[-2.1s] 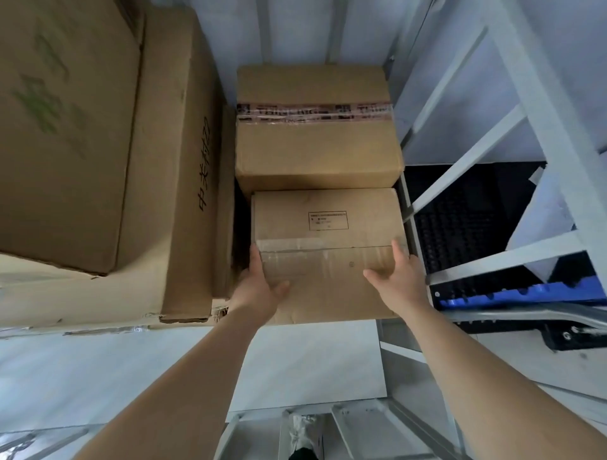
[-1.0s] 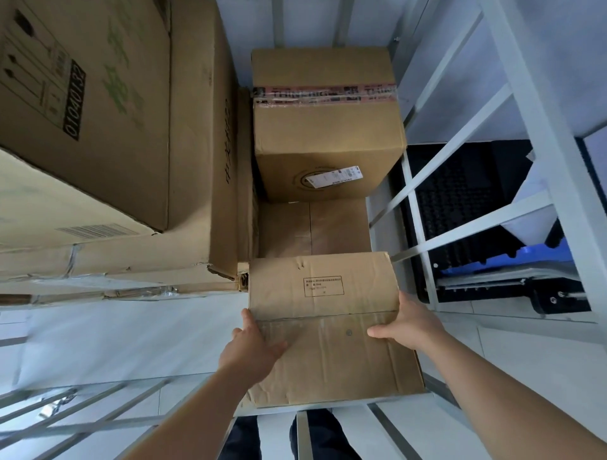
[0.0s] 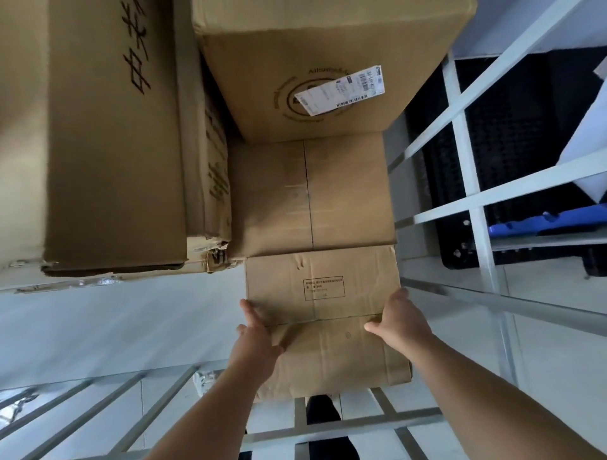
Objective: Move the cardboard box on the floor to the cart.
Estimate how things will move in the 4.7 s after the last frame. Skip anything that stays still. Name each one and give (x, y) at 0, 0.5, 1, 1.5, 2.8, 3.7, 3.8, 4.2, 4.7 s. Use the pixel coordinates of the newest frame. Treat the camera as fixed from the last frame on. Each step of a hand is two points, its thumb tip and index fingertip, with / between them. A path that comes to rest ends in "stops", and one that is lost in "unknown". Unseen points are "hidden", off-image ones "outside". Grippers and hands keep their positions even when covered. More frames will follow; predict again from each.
cardboard box with red 40 and green print: outside outside outside outside hidden hidden hidden (400, 295) (361, 268)
left hand: (280, 342)/(240, 297) (280, 324)/(246, 273) (286, 260)/(218, 149) unknown
right hand: (366, 318)/(407, 284) (360, 302)/(386, 283) (338, 229)/(387, 191) unknown

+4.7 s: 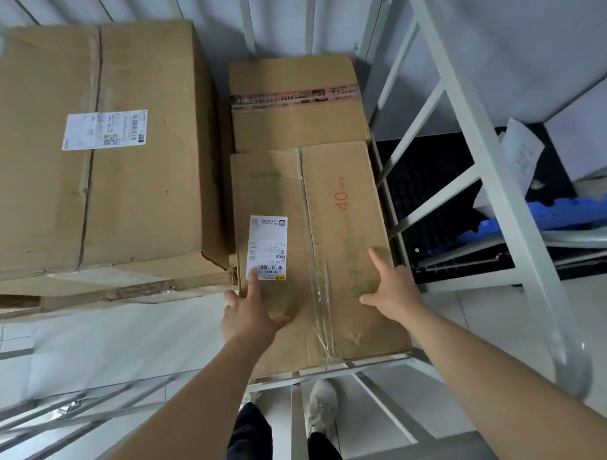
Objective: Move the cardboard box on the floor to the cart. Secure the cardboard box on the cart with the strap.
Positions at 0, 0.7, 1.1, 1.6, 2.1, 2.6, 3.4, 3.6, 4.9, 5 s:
cardboard box with red 40 and green print: (315, 256) (303, 260) stops
left hand: (292, 315)/(251, 267) (287, 296)/(263, 266) (265, 245)/(256, 258) outside unknown
right hand: (359, 297)/(373, 246) (357, 284)/(366, 250) (359, 234)/(367, 189) outside/(5, 125) unknown

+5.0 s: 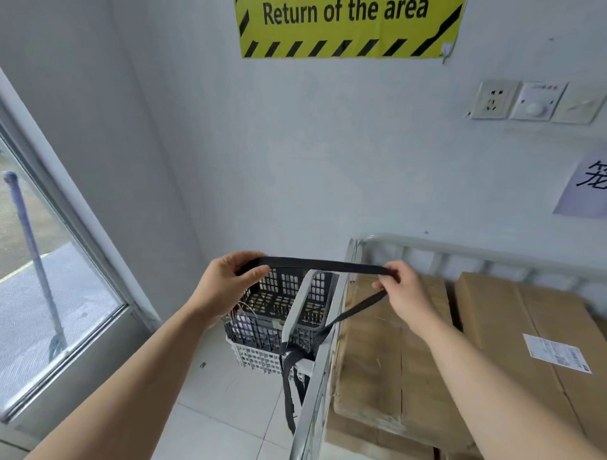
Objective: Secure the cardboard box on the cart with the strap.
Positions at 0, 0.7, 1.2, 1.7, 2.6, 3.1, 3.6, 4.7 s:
black strap with hooks: (360, 305) (450, 328) (524, 341) (533, 342) (438, 349) (387, 344) (385, 359) (468, 379)
left hand: (267, 268)/(270, 259) (358, 315)/(327, 312) (448, 330)/(422, 325) (438, 306)/(429, 303) (413, 264)/(413, 268) (359, 267)/(355, 263) (341, 274)/(340, 266) (410, 322)/(403, 312)
right hand: (378, 272)/(377, 272) (493, 286)/(526, 296) (592, 300)/outside (593, 311)/(599, 311) (457, 287)/(451, 277) (399, 275)/(396, 275) (363, 271)/(362, 276) (493, 334)/(491, 345)

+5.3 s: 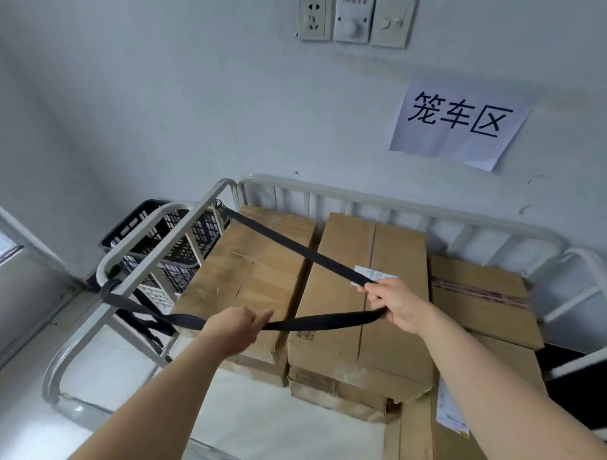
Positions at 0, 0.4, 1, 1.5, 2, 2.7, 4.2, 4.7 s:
black strap with hooks: (327, 322) (311, 322) (297, 306) (340, 295) (369, 331) (252, 310) (245, 289) (430, 342)
left hand: (273, 309)/(254, 340) (275, 308)/(248, 330) (151, 295)/(139, 306) (243, 291)/(235, 306) (281, 355)/(271, 366) (85, 319)/(91, 319) (9, 249)/(13, 252) (205, 266)/(206, 282)
right hand: (364, 288)/(356, 292) (339, 303)/(334, 306) (330, 288)/(328, 288) (363, 268)/(362, 268) (380, 288)/(375, 287) (274, 276)/(276, 278) (284, 264)/(285, 273) (435, 306)/(425, 320)

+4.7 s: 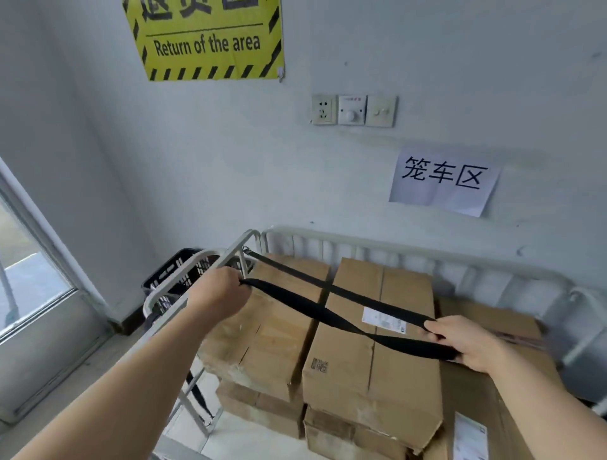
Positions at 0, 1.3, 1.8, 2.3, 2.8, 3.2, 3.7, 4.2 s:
black strap with hooks: (417, 348) (489, 358) (541, 378) (561, 414) (554, 389) (552, 389) (562, 396) (584, 407)
left hand: (241, 283)/(241, 296) outside outside outside outside outside outside outside
right hand: (426, 324)/(418, 337) outside outside outside outside outside outside outside

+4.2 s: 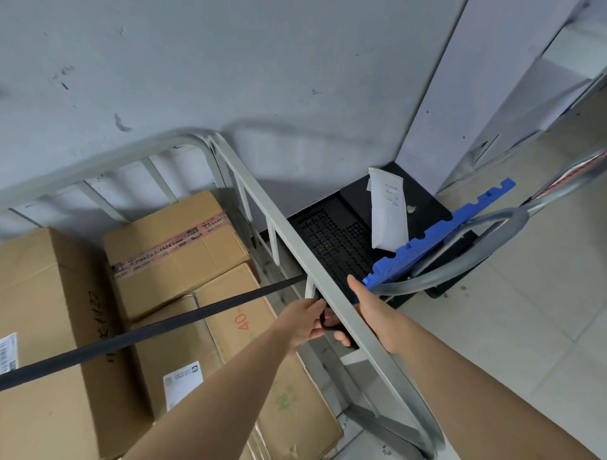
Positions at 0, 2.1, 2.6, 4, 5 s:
black strap with hooks: (218, 307) (174, 323) (47, 404) hidden outside
left hand: (325, 304)/(334, 311) (172, 397)/(172, 433) outside outside unknown
right hand: (343, 277)/(330, 325) (303, 335)/(299, 332) (192, 432)/(184, 434) outside outside

